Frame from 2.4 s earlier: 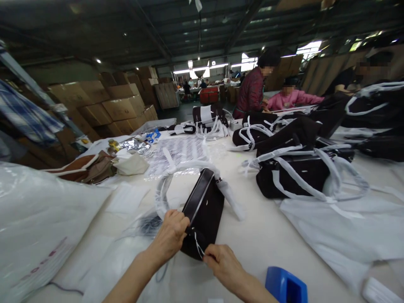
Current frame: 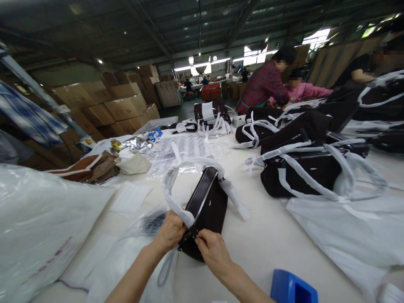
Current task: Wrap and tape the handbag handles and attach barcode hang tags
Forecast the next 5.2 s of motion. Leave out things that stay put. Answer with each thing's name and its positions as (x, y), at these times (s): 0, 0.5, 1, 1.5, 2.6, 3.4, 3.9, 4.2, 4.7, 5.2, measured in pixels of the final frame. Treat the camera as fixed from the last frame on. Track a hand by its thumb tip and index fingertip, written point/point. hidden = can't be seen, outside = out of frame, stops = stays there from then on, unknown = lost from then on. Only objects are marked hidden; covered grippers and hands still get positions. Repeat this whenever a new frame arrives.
white barcode hang tag with string: hidden (201, 250) (199, 251) (199, 250) (201, 249) (207, 282) (198, 282) (194, 263) (191, 255) (192, 255)
left hand: (184, 222)/(188, 228) (176, 262)/(175, 273) (185, 273)/(183, 282) (187, 271)/(185, 272) (181, 258)/(184, 264) (178, 254)/(180, 261) (184, 272)/(186, 284) (188, 278)/(191, 288) (184, 276)/(180, 269) (190, 284)/(180, 276)
right hand: (198, 238)/(195, 246) (195, 261)/(194, 263) (188, 260)/(190, 268) (187, 261)/(188, 267) (198, 254)/(205, 242) (205, 283)/(204, 271) (199, 290)/(191, 286) (191, 268)/(192, 265) (192, 257)/(192, 257) (195, 255)/(196, 261)

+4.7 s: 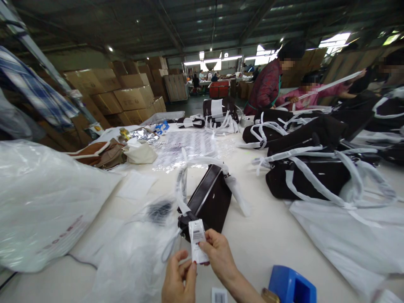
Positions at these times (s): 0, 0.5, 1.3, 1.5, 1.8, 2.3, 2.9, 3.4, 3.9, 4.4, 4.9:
white barcode hang tag with string: (198, 242) (199, 242) (200, 245) (200, 244) (201, 245) (200, 248) (197, 250) (192, 259) (187, 242) (189, 254) (202, 262)
left hand: (192, 260)/(186, 254) (197, 267)/(187, 260) (201, 270)/(189, 256) (201, 273)/(188, 260) (197, 276)/(183, 266) (197, 257)/(194, 265) (190, 258)/(186, 262) (184, 266)/(181, 278) (180, 254)/(177, 255) (184, 259)/(178, 268) (199, 243)/(199, 248)
right hand: (200, 243)/(200, 244) (202, 242)/(203, 248) (205, 242)/(202, 251) (205, 243)/(203, 250) (204, 244)/(203, 249) (201, 249)/(203, 252) (198, 269)/(203, 221) (215, 244)/(213, 245) (209, 227)/(210, 237) (211, 225)/(208, 232) (202, 240)/(206, 250)

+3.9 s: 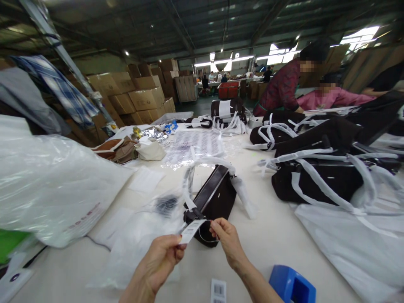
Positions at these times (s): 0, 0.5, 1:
white barcode hang tag with string: (191, 231) (192, 242) (203, 251)
left hand: (183, 241)/(181, 241) (187, 246)/(181, 253) (201, 233)/(201, 238)
right hand: (211, 220)/(212, 230) (213, 219)/(210, 226) (204, 231)/(207, 241)

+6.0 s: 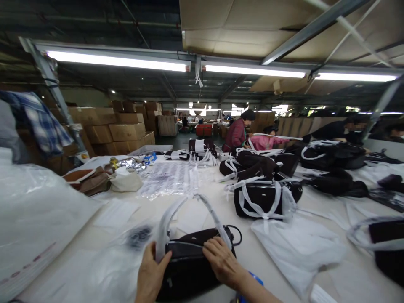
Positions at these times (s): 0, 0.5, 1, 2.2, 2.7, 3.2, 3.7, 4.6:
dark handbag with white-wrapped handles: (194, 263) (189, 262) (187, 262) (176, 257) (177, 255) (186, 256) (195, 247) (184, 250)
right hand: (212, 258)/(203, 254) (222, 234)/(222, 214) (189, 218)/(184, 218) (189, 177)/(187, 175) (193, 191)/(195, 187) (197, 233)/(206, 227) (200, 271)/(201, 269) outside

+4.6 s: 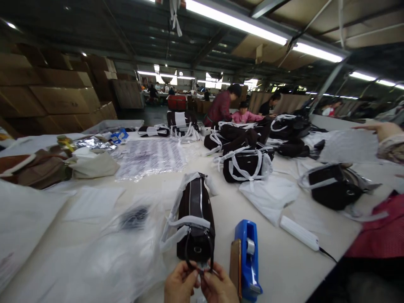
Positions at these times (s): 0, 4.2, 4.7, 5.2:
white foam strap sleeve: hidden (230, 254) (225, 247) (235, 259)
right hand: (204, 273)/(208, 263) (237, 252)/(236, 256) (227, 242)/(222, 246) (242, 261)/(237, 260)

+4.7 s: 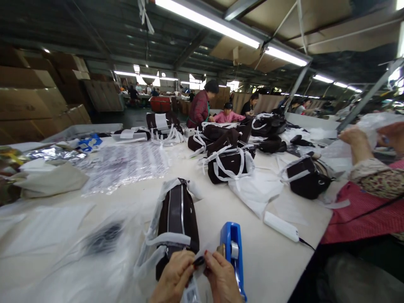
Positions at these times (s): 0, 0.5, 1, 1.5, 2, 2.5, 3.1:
white foam strap sleeve: (203, 259) (214, 271) (212, 271) (214, 264) (197, 277) (182, 298) (178, 295)
left hand: (193, 266)/(197, 272) (188, 270)/(195, 276) (189, 270)/(195, 283) (192, 268)/(196, 280) (177, 283)/(182, 276) (178, 261)/(181, 271) (182, 268)/(181, 281)
right hand: (206, 253)/(202, 257) (222, 272)/(216, 272) (221, 274)/(214, 269) (213, 277)/(206, 266) (205, 283)/(199, 275) (189, 299)/(185, 299) (178, 292)/(175, 287)

